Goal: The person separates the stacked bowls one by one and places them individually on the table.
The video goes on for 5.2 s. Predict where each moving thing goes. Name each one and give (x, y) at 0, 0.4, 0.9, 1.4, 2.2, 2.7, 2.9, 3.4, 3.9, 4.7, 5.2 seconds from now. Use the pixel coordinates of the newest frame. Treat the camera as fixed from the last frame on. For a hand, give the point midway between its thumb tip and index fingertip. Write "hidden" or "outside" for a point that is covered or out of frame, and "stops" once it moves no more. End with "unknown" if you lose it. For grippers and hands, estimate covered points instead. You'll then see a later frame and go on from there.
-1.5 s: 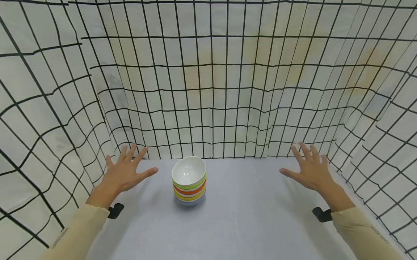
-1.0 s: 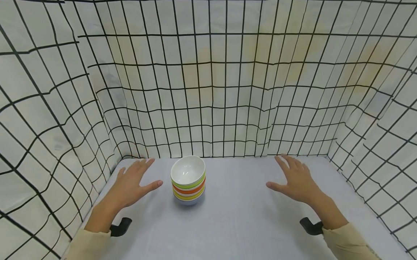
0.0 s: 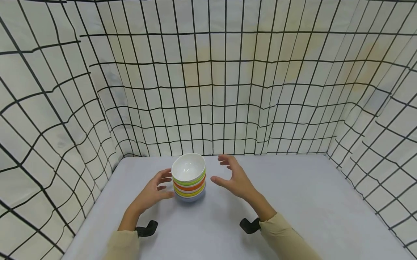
white bowl: (188, 168) (188, 168) (188, 169) (188, 168) (188, 169) (187, 165) (188, 164) (206, 161) (226, 163) (243, 168) (258, 167)
left hand: (167, 180) (176, 187) (179, 189) stops
right hand: (206, 167) (193, 166) (184, 166) (183, 166) (182, 166) (182, 163) (184, 162) (199, 161) (219, 164) (237, 168) (251, 167)

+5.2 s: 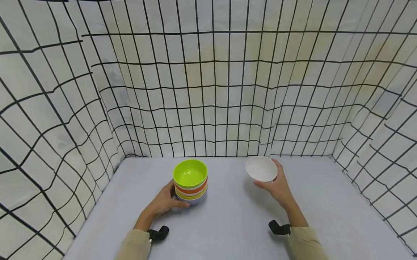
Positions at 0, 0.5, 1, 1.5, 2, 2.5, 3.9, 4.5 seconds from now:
white bowl: (261, 170) (275, 170) (290, 172) (295, 174) stops
right hand: (254, 170) (268, 169) (284, 173) (288, 175) (291, 174) (292, 173) (298, 168) (277, 156)

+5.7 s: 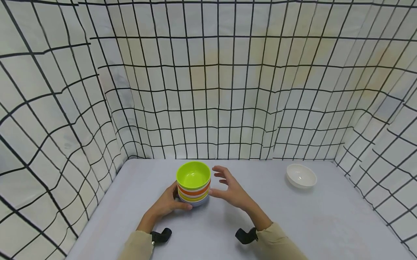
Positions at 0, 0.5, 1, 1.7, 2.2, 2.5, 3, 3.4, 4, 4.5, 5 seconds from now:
lime green bowl: (194, 176) (194, 176) (193, 175) (194, 176) (193, 176) (193, 175) (194, 172) (198, 168) (210, 164) (223, 164) (238, 166)
right hand: (202, 177) (190, 174) (187, 173) (186, 173) (186, 173) (186, 173) (187, 170) (192, 167) (203, 164) (217, 164) (230, 166)

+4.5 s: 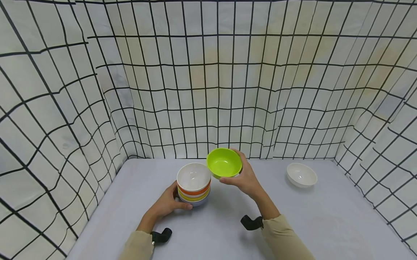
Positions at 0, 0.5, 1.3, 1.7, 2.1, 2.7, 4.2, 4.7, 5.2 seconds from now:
lime green bowl: (223, 163) (239, 166) (260, 167) (265, 168) (269, 171) (269, 172) stops
right hand: (217, 163) (231, 166) (252, 167) (257, 168) (262, 170) (262, 173) stops

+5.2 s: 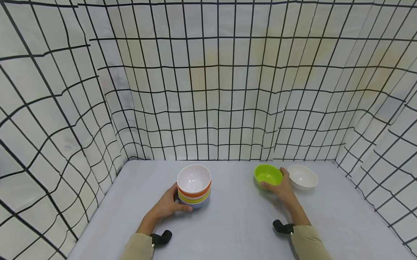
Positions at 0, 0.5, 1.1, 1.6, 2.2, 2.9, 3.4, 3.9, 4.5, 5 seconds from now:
right hand: (264, 175) (263, 169) (257, 164) (246, 167) (221, 179) (196, 178) (190, 177) stops

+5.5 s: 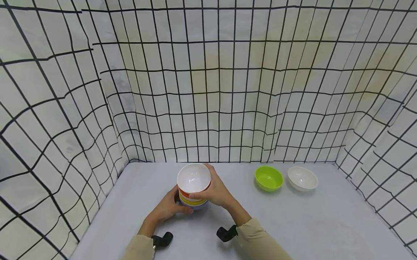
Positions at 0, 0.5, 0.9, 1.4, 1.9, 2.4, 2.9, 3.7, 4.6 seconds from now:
pale pinkish-white bowl: (194, 178) (200, 174) (206, 175) (212, 174) (218, 171) (227, 168) (231, 169) (234, 179) (234, 180)
right hand: (187, 177) (193, 174) (199, 175) (205, 174) (211, 172) (219, 168) (223, 169) (226, 178) (228, 179)

